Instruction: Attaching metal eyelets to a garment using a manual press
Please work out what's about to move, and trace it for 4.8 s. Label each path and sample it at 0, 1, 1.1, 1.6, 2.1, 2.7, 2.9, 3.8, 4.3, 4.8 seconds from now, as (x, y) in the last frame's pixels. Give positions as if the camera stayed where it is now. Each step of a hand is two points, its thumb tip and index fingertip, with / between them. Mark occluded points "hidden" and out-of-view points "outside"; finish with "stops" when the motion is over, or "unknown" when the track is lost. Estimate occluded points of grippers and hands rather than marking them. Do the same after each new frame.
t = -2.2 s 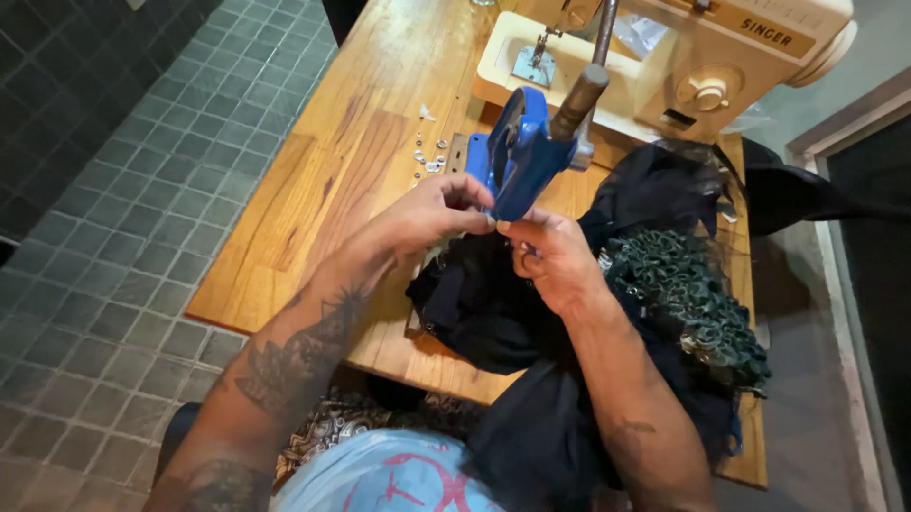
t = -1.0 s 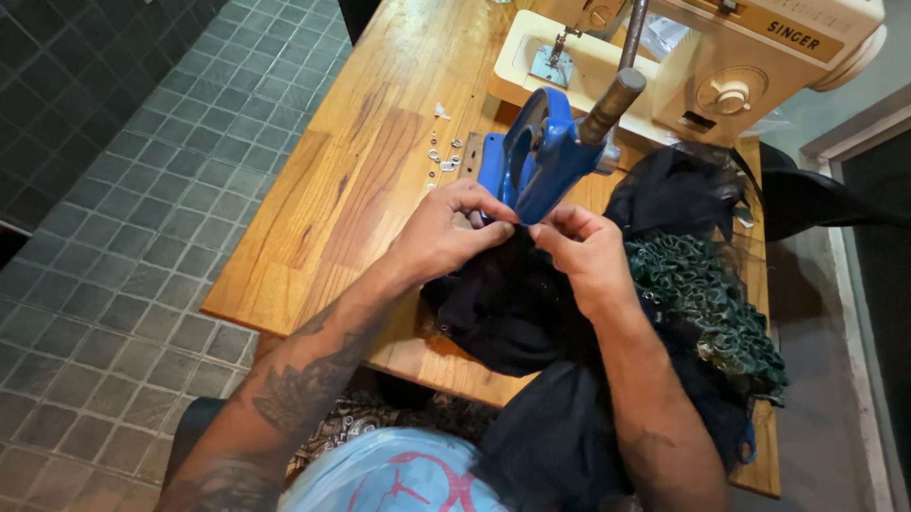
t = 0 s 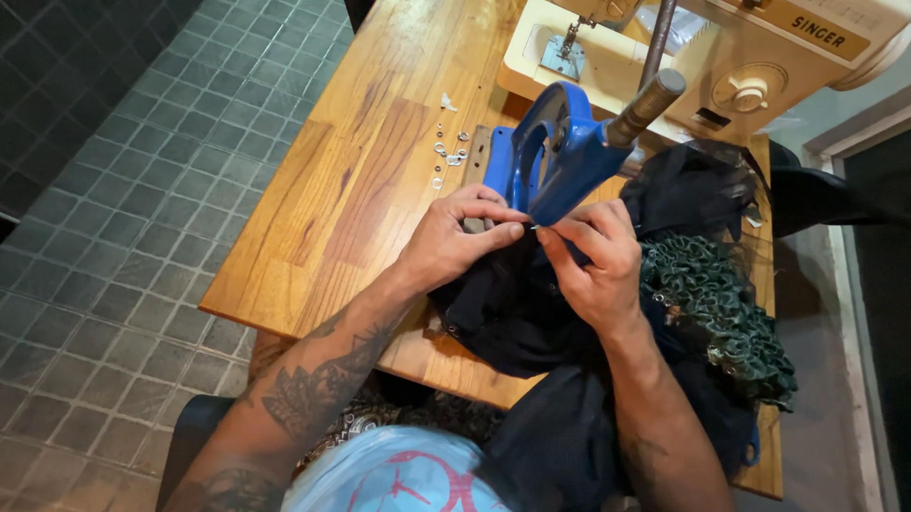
black garment with green ruffles: (572, 338) (569, 338) (568, 340) (567, 340) (567, 341) (565, 344) (565, 345) (568, 352) (577, 359) (586, 373)
left hand: (524, 230)/(525, 211) (523, 229)/(528, 214) (524, 229)/(528, 214) (524, 231)/(526, 216) (524, 231)/(526, 214) (522, 230)/(523, 214) (523, 233)/(524, 215) (524, 230)/(520, 218) (525, 231)/(521, 230) (526, 235)/(519, 233)
right hand: (541, 226)/(550, 230) (540, 225)/(549, 229) (538, 224)/(547, 228) (536, 225)/(549, 230) (536, 226)/(548, 231) (535, 225)/(544, 228) (538, 228)/(547, 233) (533, 236)/(529, 241) stops

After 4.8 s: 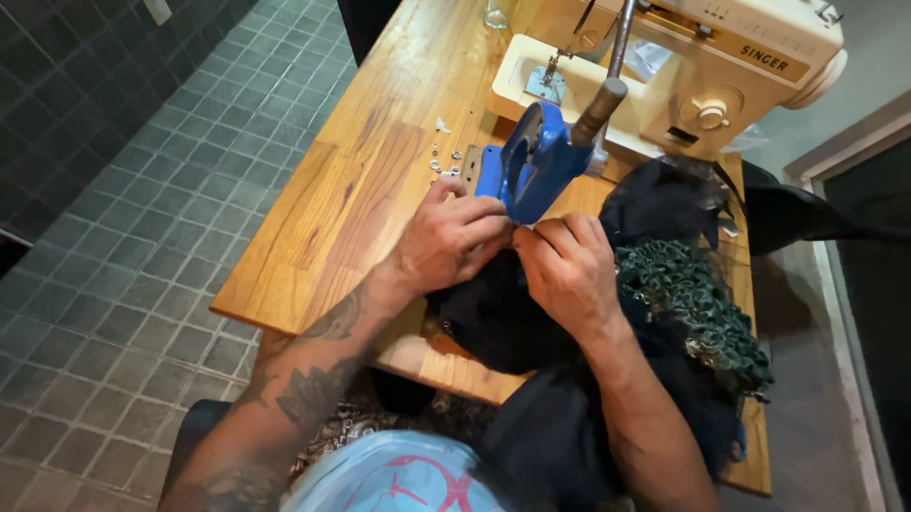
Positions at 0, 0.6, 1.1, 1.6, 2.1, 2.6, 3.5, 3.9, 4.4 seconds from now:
black garment with green ruffles: (561, 341) (561, 338) (543, 324) (543, 315) (555, 319) (559, 322) (578, 366) stops
press lever with blue grip: (626, 17) (626, 17) (626, 17) (626, 17) outside (736, 18) (732, 194) (742, 272) (734, 297)
left hand: (510, 232)/(504, 230) (516, 233)/(514, 224) (516, 229)/(514, 219) (511, 232)/(509, 222) (508, 239)/(509, 232) (510, 236)/(510, 227) (467, 210)/(486, 222) (466, 215)/(479, 236) (466, 214)/(478, 233)
right hand: (519, 237)/(517, 233) (525, 243)/(524, 231) (548, 237)/(549, 232) (554, 139)/(559, 154) outside outside outside/(907, 119) (809, 330)/(830, 284) (774, 484)/(723, 387)

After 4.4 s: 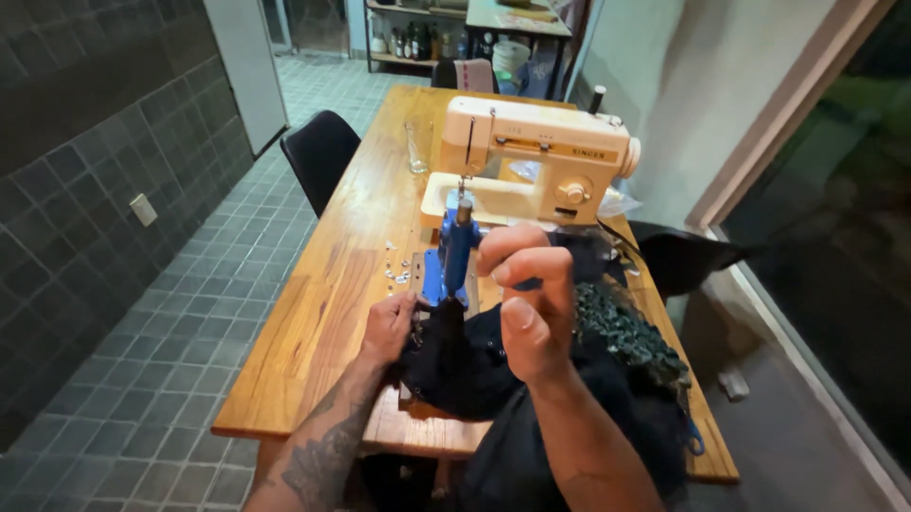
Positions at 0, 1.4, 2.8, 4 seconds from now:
press lever with blue grip: (505, 249) (502, 254) (479, 146) (479, 146)
left hand: (412, 293)/(427, 307) (412, 292)/(423, 311) (440, 308)/(438, 303) (441, 307)/(434, 310)
right hand: (515, 306)/(503, 285) (491, 296)/(504, 274) (470, 302)/(466, 290) (465, 317)/(470, 310)

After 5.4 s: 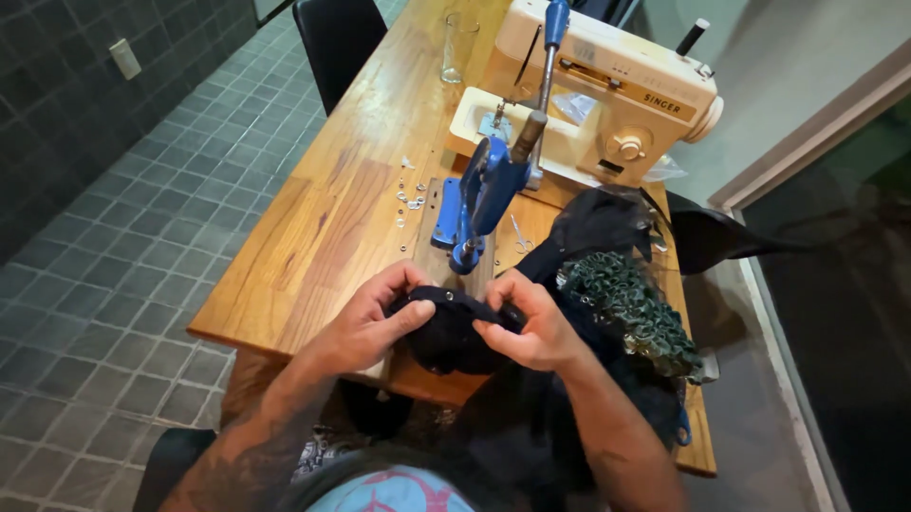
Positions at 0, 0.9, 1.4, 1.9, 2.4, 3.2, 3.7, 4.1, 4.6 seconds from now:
black garment with green ruffles: (530, 375) (542, 342) (516, 333) (512, 335) (516, 342) (529, 347) stops
small metal eyelet: (450, 296) (422, 265) (429, 264) (420, 279) hidden hidden hidden hidden hidden
left hand: (430, 307)/(429, 305) (405, 272)/(402, 268) (415, 283)/(406, 273) (412, 290)/(388, 288) (412, 304)/(433, 299) (429, 327)/(430, 296) (432, 319)/(440, 289) (435, 329)/(444, 290) (448, 303)/(442, 312)
right hand: (478, 329)/(495, 313) (528, 286)/(530, 297) (521, 283)/(541, 280) (516, 285)/(526, 281) (530, 284)/(530, 290) (523, 289)/(527, 290) (523, 289)/(523, 302) stops

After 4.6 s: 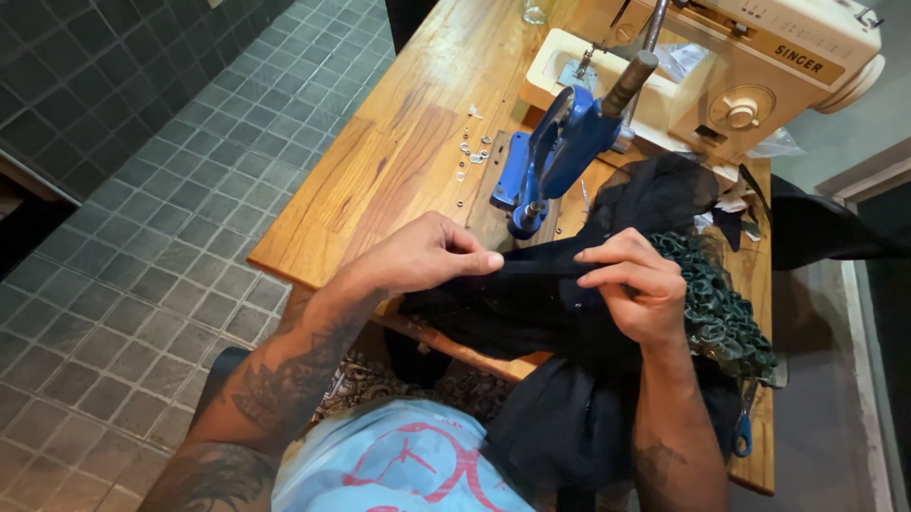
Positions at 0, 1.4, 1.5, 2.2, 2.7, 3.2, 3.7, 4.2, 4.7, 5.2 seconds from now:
black garment with green ruffles: (584, 333) (566, 333) (565, 335) (568, 336) (574, 343) (562, 342) (552, 350) (569, 332) (589, 347) (586, 321)
left hand: (498, 267)/(491, 276) (511, 259)/(510, 258) (508, 232)/(507, 255) (503, 268)/(489, 263) (498, 268)/(502, 254) (480, 268)/(484, 262) (473, 274)/(476, 268) (479, 286)/(481, 285) (491, 302)/(496, 300) (492, 298)/(496, 296)
right hand: (588, 263)/(581, 284) (518, 271)/(522, 262) (523, 272)/(525, 262) (520, 278)/(525, 268) (501, 277)/(506, 268) (481, 278)/(481, 268) (484, 296)/(501, 292) (561, 280)/(567, 264) (580, 309)/(590, 301) (536, 220)/(542, 216)

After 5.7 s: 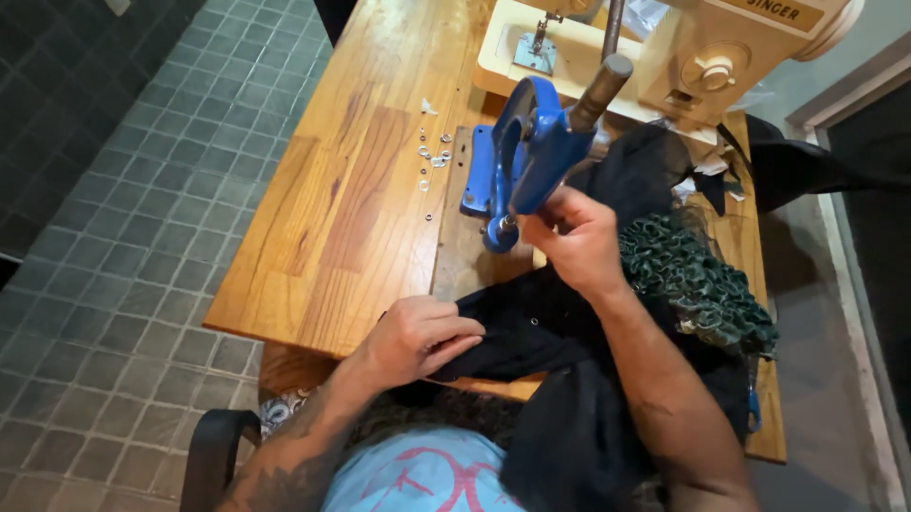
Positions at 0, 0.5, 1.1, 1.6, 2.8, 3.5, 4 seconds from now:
black garment with green ruffles: (576, 344) (580, 347) (581, 349) (581, 348) (580, 364) (580, 363) (574, 351)
left hand: (478, 338)/(479, 335) (479, 342)/(481, 338) (479, 341)/(483, 339) (479, 341)/(483, 339) (478, 338)/(480, 336) (483, 288)/(486, 281) (494, 286)/(496, 278)
right hand: (519, 216)/(527, 212) (508, 223)/(513, 212) (508, 224)/(511, 210) (512, 223)/(514, 214) (504, 312)/(512, 292) (499, 299)/(497, 279) (517, 287)/(521, 272)

